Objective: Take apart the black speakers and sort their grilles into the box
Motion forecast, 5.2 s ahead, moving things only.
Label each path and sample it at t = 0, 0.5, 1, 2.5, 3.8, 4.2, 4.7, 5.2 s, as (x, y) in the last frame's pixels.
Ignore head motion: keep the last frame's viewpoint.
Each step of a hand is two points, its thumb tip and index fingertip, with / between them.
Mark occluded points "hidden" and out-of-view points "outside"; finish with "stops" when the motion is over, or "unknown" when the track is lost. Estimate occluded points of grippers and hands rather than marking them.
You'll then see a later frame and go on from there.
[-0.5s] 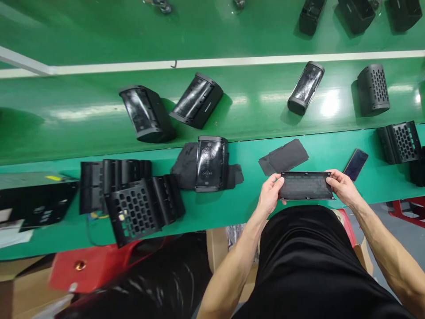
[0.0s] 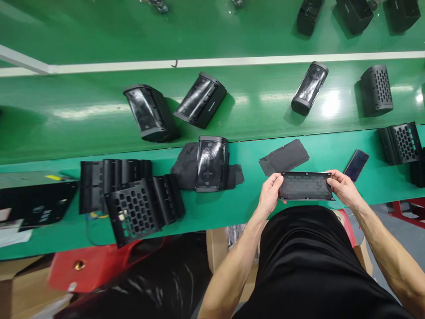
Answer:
black speaker body: (310, 88) (310, 88) (310, 88) (310, 88) (310, 88) (267, 37) (109, 99) hidden
black honeycomb grille with cloth lining: (305, 186) (305, 185) (305, 185) (305, 183) (268, 156) (251, 152) (258, 147) (272, 170)
left hand: (286, 175)/(284, 180) (286, 175)/(284, 180) (285, 177)/(282, 176) (286, 177)/(284, 173) (247, 158)/(262, 145) (225, 149)/(255, 139) (235, 143)/(271, 131) (253, 154)/(288, 144)
right hand: (326, 179)/(325, 175) (325, 181)/(324, 175) (326, 180)/(325, 174) (326, 177)/(324, 173) (329, 89)/(330, 98) (303, 74)/(310, 76) (287, 143)/(293, 111) (286, 171)/(292, 130)

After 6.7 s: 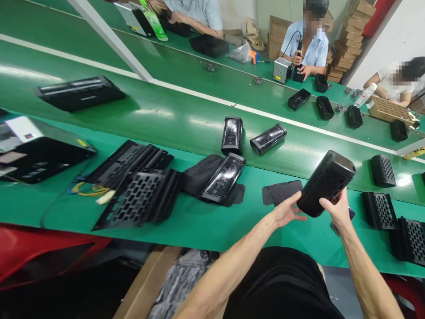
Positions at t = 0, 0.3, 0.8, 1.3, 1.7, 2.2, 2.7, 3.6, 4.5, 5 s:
black speaker body: (326, 183) (307, 201) (310, 216) (302, 233) (299, 223) (302, 224) (304, 233) (305, 239) (312, 199) (334, 158)
black honeycomb grille with cloth lining: (329, 189) (306, 212) (312, 223) (305, 236) (302, 226) (305, 228) (307, 238) (306, 247) (315, 195) (336, 156)
left hand: (299, 191)/(306, 193) (295, 203)/(298, 178) (289, 210)/(288, 192) (288, 215)/(285, 213) (286, 215)/(276, 210) (286, 222)/(278, 206) (283, 238)/(279, 216) (282, 244)/(279, 224) (292, 192)/(290, 184) (294, 188)/(291, 180)
right hand: (318, 200)/(335, 176) (315, 227)/(313, 190) (325, 230)/(330, 210) (317, 229)/(316, 228) (310, 235)/(311, 241) (335, 247)/(335, 240) (320, 254)/(323, 234) (318, 260)/(323, 240) (324, 217)/(319, 215) (343, 171)/(338, 169)

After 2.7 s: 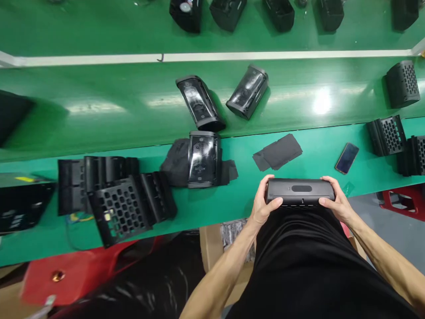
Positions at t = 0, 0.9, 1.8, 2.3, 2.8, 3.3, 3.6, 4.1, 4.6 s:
black speaker body: (300, 192) (301, 199) (302, 149) (321, 85) (332, 84) (345, 82) (352, 81) stops
black honeycomb grille with cloth lining: (300, 205) (301, 212) (302, 144) (321, 76) (333, 76) (347, 76) (356, 76) stops
black honeycomb grille: (122, 211) (122, 211) (122, 211) (122, 211) (127, 204) (109, 206) (262, 171) (287, 173) (307, 174)
black honeycomb grille: hidden hidden hidden hidden hidden hidden (98, 219) (64, 254) (75, 252)
left hand: (281, 199)/(274, 177) (283, 203)/(277, 184) (279, 151)/(277, 140) (282, 144)/(277, 135) (141, 204)/(140, 204) (111, 214)/(123, 212) (255, 192)/(258, 194) (105, 246)/(138, 233) (118, 254)/(112, 235)
right hand: (323, 200)/(324, 179) (322, 205)/(325, 184) (322, 165)/(317, 163) (339, 104)/(333, 104) unknown

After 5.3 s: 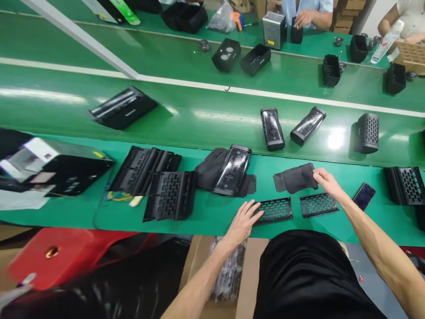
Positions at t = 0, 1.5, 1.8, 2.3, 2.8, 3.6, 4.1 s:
black honeycomb grille: (319, 205) (326, 205) (327, 205) (325, 207) (324, 206) (322, 202) (320, 198)
black cloth sheet: (300, 178) (324, 204) (326, 206) (323, 207) (322, 207) (320, 203) (318, 200)
left hand: (249, 218)/(264, 210) (307, 197)/(304, 198) (312, 196)/(305, 195) (310, 199)/(304, 194) (306, 195)/(303, 193) (304, 192)/(302, 191) (295, 179)/(300, 186)
right hand: (312, 174)/(314, 181) (334, 193)/(338, 193) (341, 195)/(341, 194) (341, 199)/(342, 198) (340, 198)/(340, 197) (338, 198)/(338, 197) (338, 192)/(336, 191)

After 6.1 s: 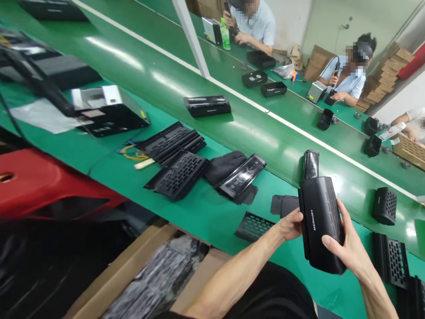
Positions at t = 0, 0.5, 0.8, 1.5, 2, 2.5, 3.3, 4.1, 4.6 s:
black speaker body: (323, 223) (324, 226) (329, 225) (326, 204) (337, 217) (345, 218) (335, 236) (334, 238) (325, 240)
black honeycomb grille: (303, 225) (307, 229) (313, 230) (318, 207) (336, 229) (348, 234) (338, 247) (341, 246) (330, 246)
left hand: (303, 217)/(320, 210) (308, 218)/(321, 212) (314, 216)/(325, 213) (314, 205)/(316, 196) (306, 211)/(315, 179) (308, 213)/(313, 193) (301, 235)/(304, 202) (304, 233)/(301, 206) (302, 220)/(296, 211)
right hand: (322, 234)/(338, 201) (326, 234)/(339, 203) (331, 235)/(343, 206) (319, 236)/(347, 221) (342, 252)/(355, 224) (334, 244)/(341, 216) (340, 265)/(348, 237) (336, 264)/(344, 245) (336, 249)/(332, 245)

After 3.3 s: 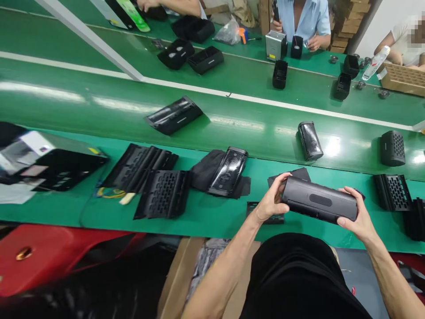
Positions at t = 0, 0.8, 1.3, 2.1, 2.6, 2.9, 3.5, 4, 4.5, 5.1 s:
black speaker body: (319, 200) (325, 199) (321, 201) (315, 198) (347, 160) (355, 150) stops
black honeycomb grille: (317, 214) (328, 206) (323, 207) (320, 190) (356, 155) (359, 147) stops
black honeycomb grille: (264, 214) (264, 214) (264, 214) (264, 214) (264, 214) (265, 213) (287, 215) (288, 214) (292, 221) (294, 216)
black cloth sheet: (297, 175) (297, 175) (297, 175) (297, 175) (297, 175) (297, 175) (293, 180) (299, 183) (292, 214) (294, 215)
left hand: (290, 208)/(291, 174) (297, 203)/(292, 178) (296, 190)/(292, 183) (301, 182)/(292, 183) (286, 170)/(285, 168) (248, 203)/(248, 199) (272, 207)/(276, 201) (294, 187)/(293, 180) (284, 211)/(285, 210) (280, 207)/(275, 208)
right hand: (338, 218)/(344, 190) (334, 218)/(341, 198) (335, 204)/(333, 201) (326, 216)/(329, 206) (356, 178)/(352, 178) (359, 157)/(364, 161) (305, 180)/(306, 184) (309, 188)/(317, 193) (303, 215)/(308, 210) (307, 206)/(310, 209)

